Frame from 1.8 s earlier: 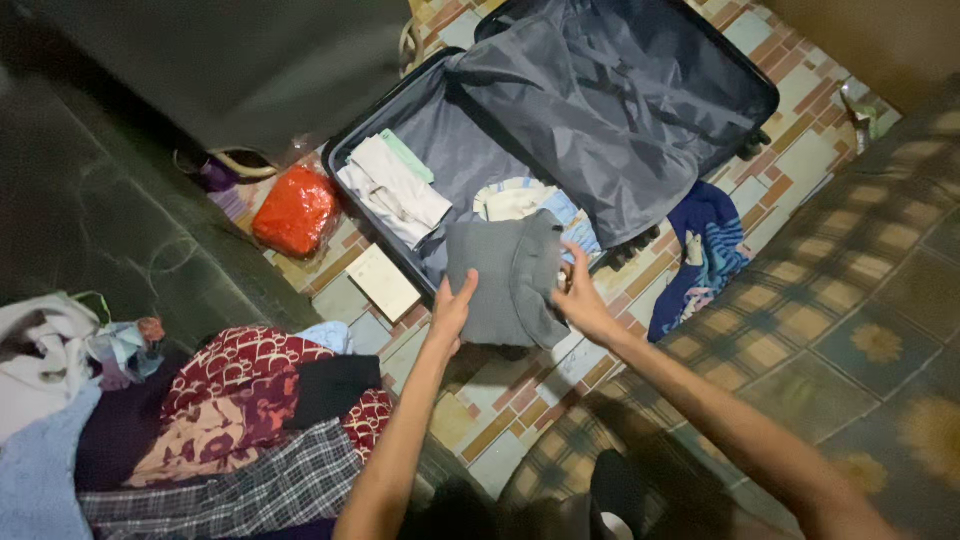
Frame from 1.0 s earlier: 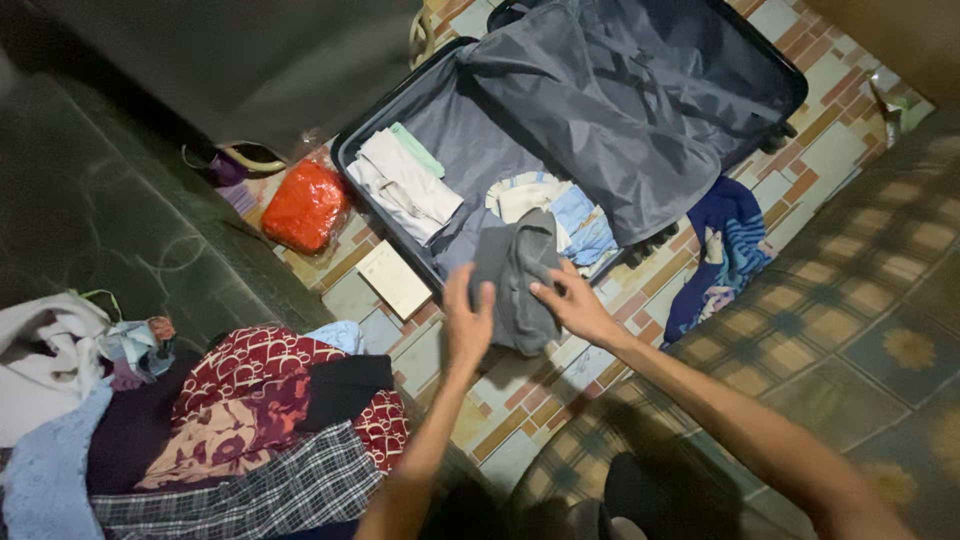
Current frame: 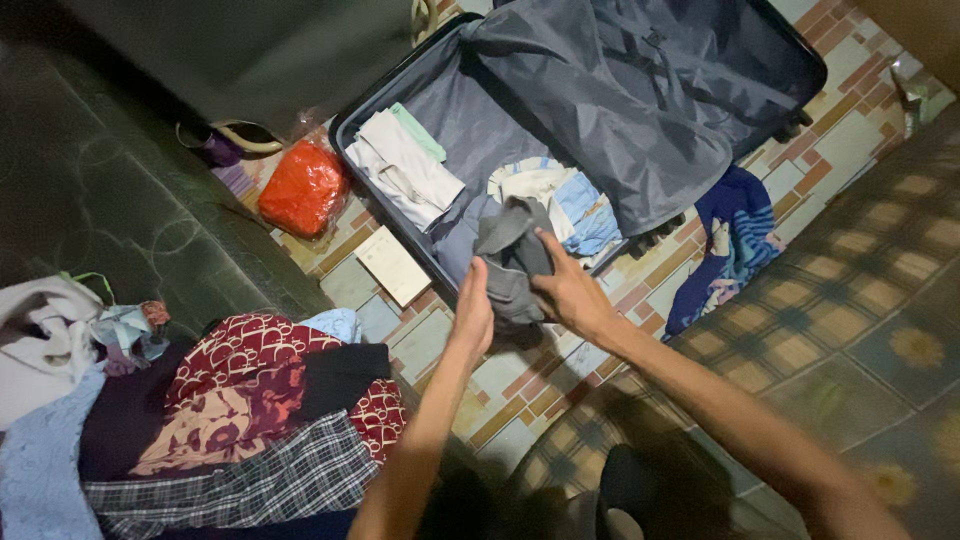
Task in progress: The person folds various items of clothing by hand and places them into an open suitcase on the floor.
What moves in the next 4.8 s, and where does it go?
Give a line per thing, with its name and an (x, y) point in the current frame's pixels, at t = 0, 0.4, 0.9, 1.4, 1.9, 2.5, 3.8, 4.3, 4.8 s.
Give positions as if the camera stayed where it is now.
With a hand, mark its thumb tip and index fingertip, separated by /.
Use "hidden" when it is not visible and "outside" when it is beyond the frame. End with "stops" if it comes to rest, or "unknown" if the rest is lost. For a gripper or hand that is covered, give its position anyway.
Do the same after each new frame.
dark grey T-shirt: (513, 261) (496, 260) (514, 258) (511, 266) (515, 281) (522, 307) (565, 193) (561, 192) (559, 205)
left hand: (476, 261)/(492, 251) (533, 255)/(543, 229) (550, 271)/(554, 241) (573, 313)/(559, 269) (482, 313)/(471, 307) (499, 318)/(461, 298) (548, 285)/(525, 247) stops
right hand: (539, 302)/(530, 279) (519, 292)/(522, 272) (545, 275)/(539, 257) (569, 274)/(541, 283) (567, 275)/(536, 285) (551, 303)/(553, 275) (557, 275)/(539, 230) (544, 250)/(537, 216) (561, 245)/(543, 224)

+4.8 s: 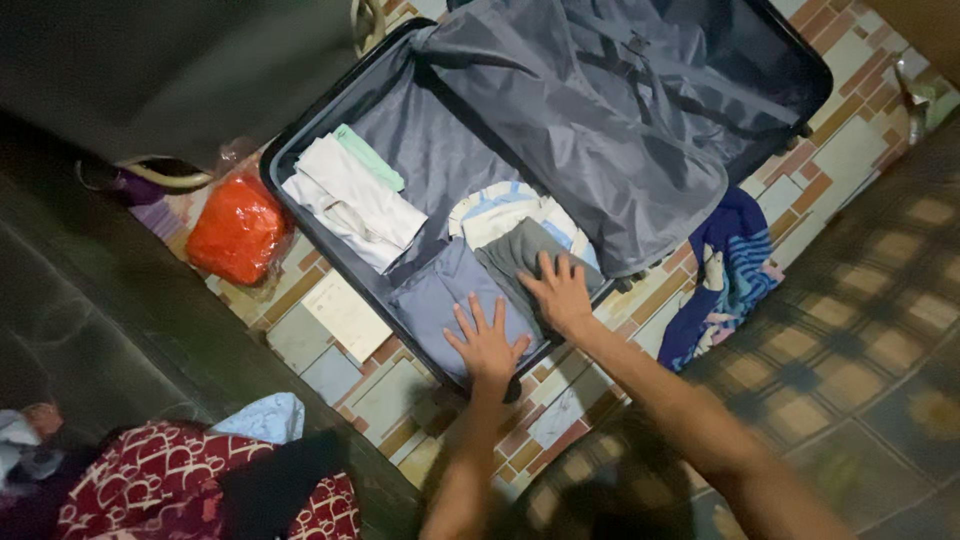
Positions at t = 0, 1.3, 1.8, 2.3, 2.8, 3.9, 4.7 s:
dark grey T-shirt: (535, 266) (546, 271) (537, 259) (492, 338) stops
left hand: (528, 338)/(499, 297) (492, 342)/(498, 308) (497, 349)/(498, 311) (395, 434)/(396, 389) outside outside outside
right hand: (541, 291)/(518, 268) (546, 322)/(553, 311) (551, 284)/(525, 258) (475, 346)/(443, 323) outside outside outside

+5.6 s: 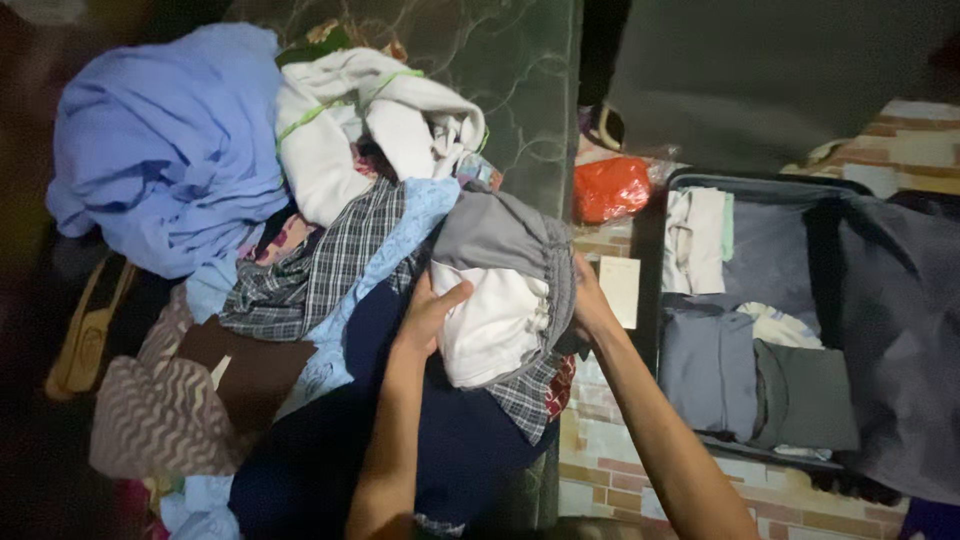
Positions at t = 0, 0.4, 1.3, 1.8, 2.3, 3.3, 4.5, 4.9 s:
grey and white shorts: (502, 285) (457, 280) (469, 286) (469, 279) (462, 279) (465, 281) (466, 306) (556, 289)
left hand: (470, 286)/(462, 255) (513, 298)/(484, 254) (562, 313)/(565, 301) (518, 337)/(504, 293) (483, 350)/(489, 329) (428, 332)/(420, 322) (440, 348)/(410, 330) (512, 310)/(495, 256)
right hand: (549, 266)/(549, 241) (493, 311)/(515, 258) (539, 295)/(517, 297) (495, 300)/(490, 294) (550, 292)/(543, 256) (544, 327)/(541, 298) (531, 316)/(546, 294) (651, 305)/(647, 277)

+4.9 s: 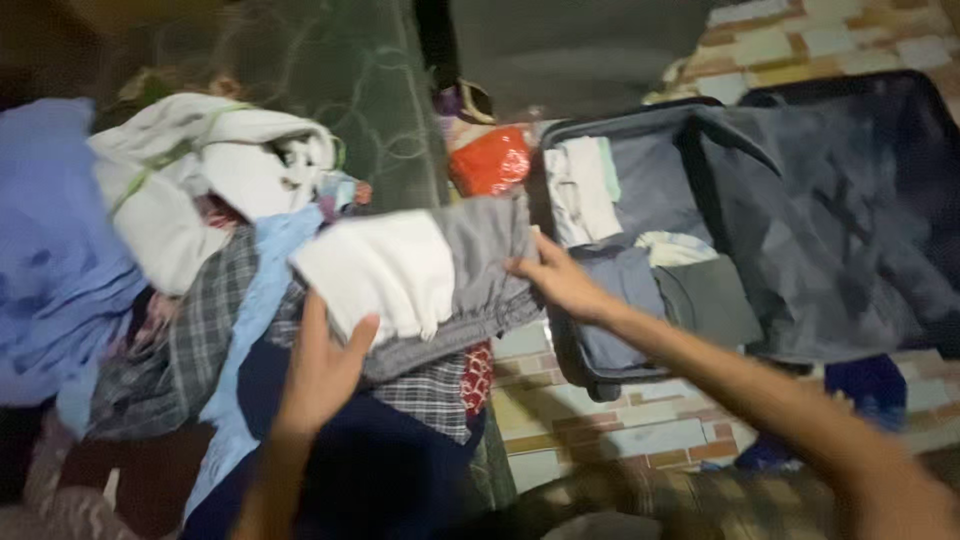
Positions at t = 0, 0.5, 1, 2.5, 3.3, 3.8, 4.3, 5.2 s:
grey and white shorts: (417, 285) (642, 316) (714, 299) (692, 286) (667, 161) (670, 163) (685, 164) (669, 162)
left hand: (375, 322)/(342, 276) (623, 299)/(606, 264) (700, 276)/(702, 242) (664, 332)/(655, 281) (668, 329)/(655, 275) (673, 324)/(657, 273) (676, 324)/(661, 272) (670, 322)/(653, 271)
right hand: (513, 266)/(506, 240) (728, 335)/(729, 320) (735, 347)/(774, 333) (748, 281)/(756, 265) (688, 219)/(704, 196) (690, 210)/(680, 183) (678, 204)/(694, 174) (855, 187)/(875, 179)

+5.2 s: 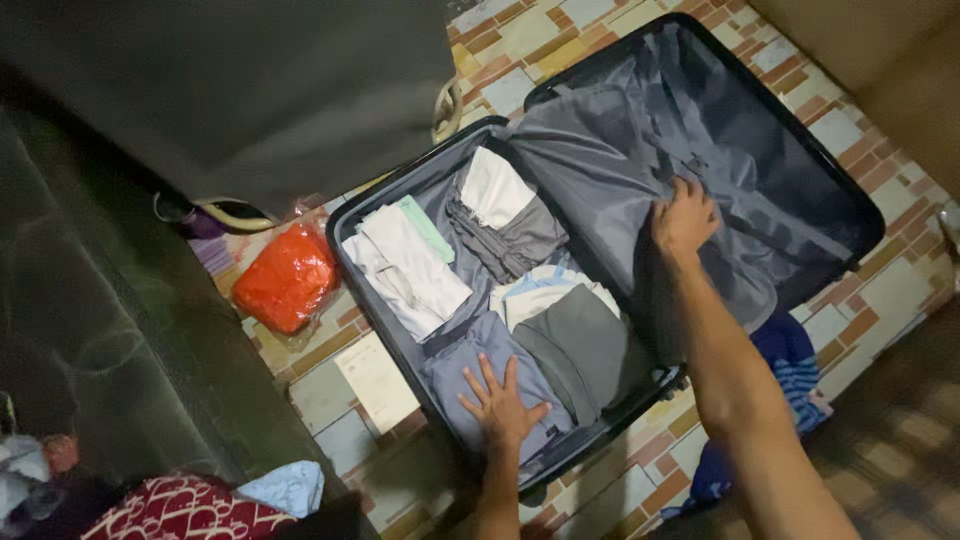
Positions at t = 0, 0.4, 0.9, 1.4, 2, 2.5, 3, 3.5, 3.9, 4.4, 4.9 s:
red garment with white letter pattern: (180, 510) (180, 510) (180, 510) (180, 510) (180, 510) (180, 510) outside hidden hidden hidden hidden
dark purple garment: hidden outside outside outside outside outside outside (92, 538) hidden hidden hidden
left hand: (552, 408)/(511, 356) (535, 402)/(501, 352) outside outside outside outside outside outside outside outside outside
right hand: (656, 198)/(668, 184) (528, 316)/(519, 287) outside outside outside (127, 539)/(110, 499) outside (66, 513)/(71, 496) (60, 534)/(36, 501) outside outside

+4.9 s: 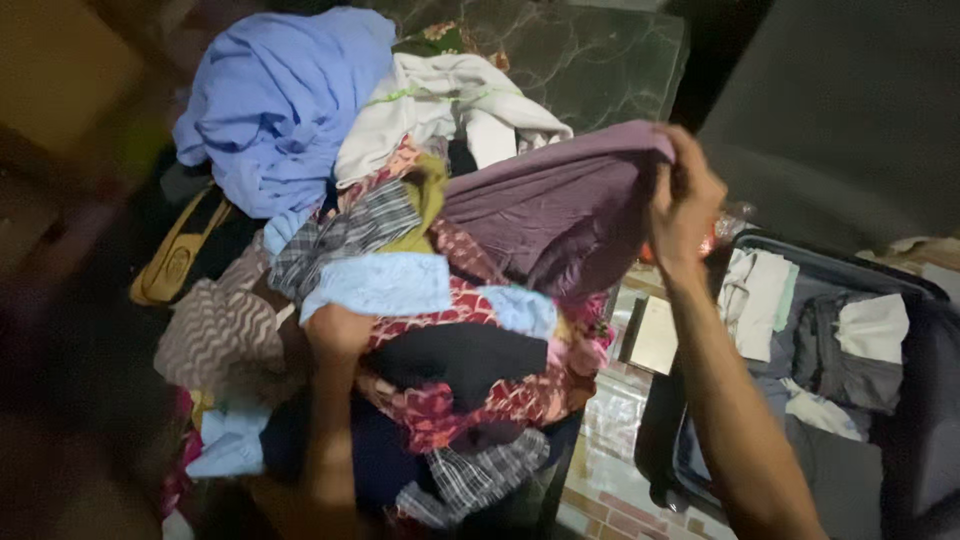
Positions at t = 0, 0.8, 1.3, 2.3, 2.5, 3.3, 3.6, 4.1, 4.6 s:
grey plaid garment: (342, 240) (342, 240) (329, 234) (92, 326) stops
light blue lace garment: (382, 285) (386, 363) stops
peach and maroon floral garment: (450, 405) (450, 405) (383, 189) (246, 318) (289, 282) (345, 289) (356, 264) (364, 241) (379, 266)
black cloth: (454, 360) (454, 360) (454, 360) hidden hidden hidden hidden (542, 190) (599, 180)
dark purple garment: hidden (461, 239) (461, 239) hidden hidden (232, 232) (226, 330) (123, 393) (123, 393)
mauve garment: (562, 207) (463, 230) stops
olive green garment: (425, 202) (425, 202) (425, 202) (354, 361) (333, 355) (348, 356) stops
left hand: (377, 299)/(358, 309) (467, 174)/(444, 140) (401, 276)/(384, 264) (338, 274)/(329, 255) (420, 266)/(413, 258) (287, 230)/(275, 246) (321, 180)/(320, 198) (528, 207)/(498, 177) (337, 266)/(319, 255)
right hand: (655, 165)/(652, 141) (497, 180)/(491, 169) (429, 183)/(436, 152) (320, 379)/(311, 364) (385, 357)/(368, 340) (387, 314)/(380, 293) (416, 241)/(416, 224) (544, 209)/(528, 209) (707, 104)/(679, 105)

